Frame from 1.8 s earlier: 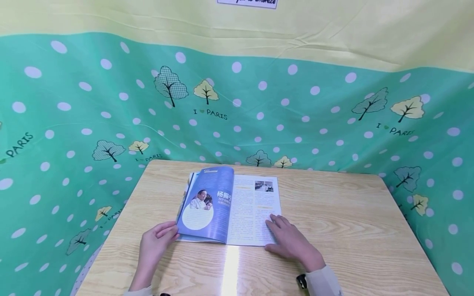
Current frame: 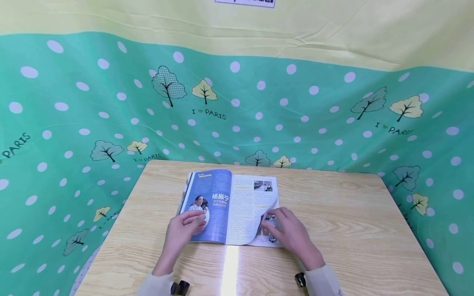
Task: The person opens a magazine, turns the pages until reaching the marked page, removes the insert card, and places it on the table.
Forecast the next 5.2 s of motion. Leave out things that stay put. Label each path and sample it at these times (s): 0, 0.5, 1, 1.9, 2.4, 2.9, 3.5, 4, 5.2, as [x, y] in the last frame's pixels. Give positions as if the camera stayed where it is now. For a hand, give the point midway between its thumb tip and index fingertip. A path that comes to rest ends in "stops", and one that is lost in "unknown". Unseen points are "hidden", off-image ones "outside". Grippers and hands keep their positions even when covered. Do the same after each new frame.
left hand: [199, 217] [220, 213] [228, 216] [197, 214] [178, 224] [171, 228] [169, 233] [167, 236] [207, 219]
right hand: [263, 220] [254, 220] [249, 220] [259, 228] [261, 237] [263, 237] [266, 228] [273, 218] [247, 220]

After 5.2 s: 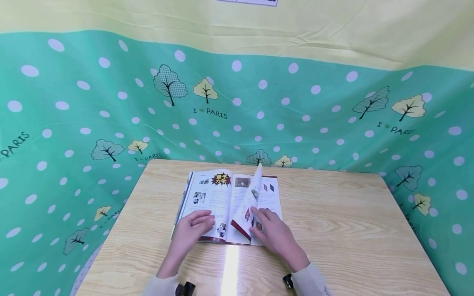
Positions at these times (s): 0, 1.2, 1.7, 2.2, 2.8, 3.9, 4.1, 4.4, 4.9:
left hand: [208, 219] [205, 217] [185, 221] [172, 225] [169, 229] [166, 229] [171, 226] [183, 221] [202, 217]
right hand: [248, 220] [255, 220] [259, 235] [260, 236] [261, 236] [273, 220] [275, 219] [270, 218] [257, 215]

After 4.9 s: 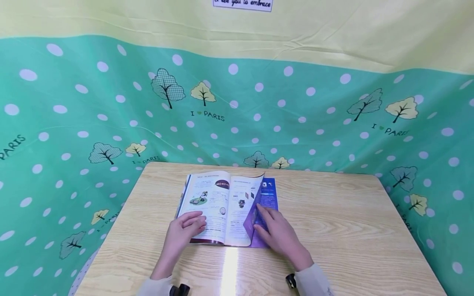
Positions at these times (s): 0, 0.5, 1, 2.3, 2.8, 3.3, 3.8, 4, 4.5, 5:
left hand: [200, 218] [216, 223] [221, 225] [169, 231] [167, 232] [166, 232] [164, 233] [164, 232] [181, 225] [215, 221]
right hand: [254, 217] [244, 215] [240, 214] unknown

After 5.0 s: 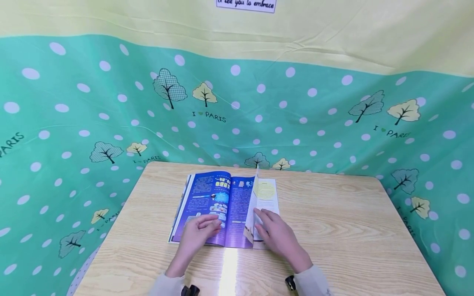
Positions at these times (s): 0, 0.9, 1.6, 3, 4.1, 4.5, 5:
left hand: [215, 222] [229, 224] [196, 223] [167, 230] [169, 225] [181, 222] [204, 219]
right hand: [253, 218] [247, 219] [255, 235] [264, 234] [272, 223] [263, 222] [247, 219]

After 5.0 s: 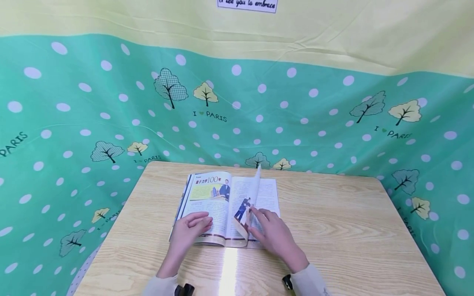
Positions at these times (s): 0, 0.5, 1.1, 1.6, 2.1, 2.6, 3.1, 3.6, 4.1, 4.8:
left hand: [205, 218] [220, 221] [211, 221] [184, 223] [171, 228] stops
right hand: [248, 219] [244, 220] [250, 221] [258, 232] [261, 238] [262, 238] [255, 239] [240, 237] [240, 238] [267, 221]

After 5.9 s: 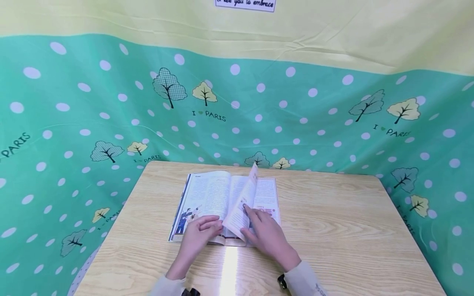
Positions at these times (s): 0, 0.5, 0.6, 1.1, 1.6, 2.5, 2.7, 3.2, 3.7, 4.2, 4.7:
left hand: [216, 223] [218, 223] [216, 223] [182, 224] [168, 230] [165, 231] [164, 231] [164, 228] [168, 224] [192, 221] [215, 220]
right hand: [241, 219] [240, 220] [240, 220] [240, 231] [238, 235] [243, 237] [248, 238] [268, 219] [270, 217] [253, 216] [241, 218]

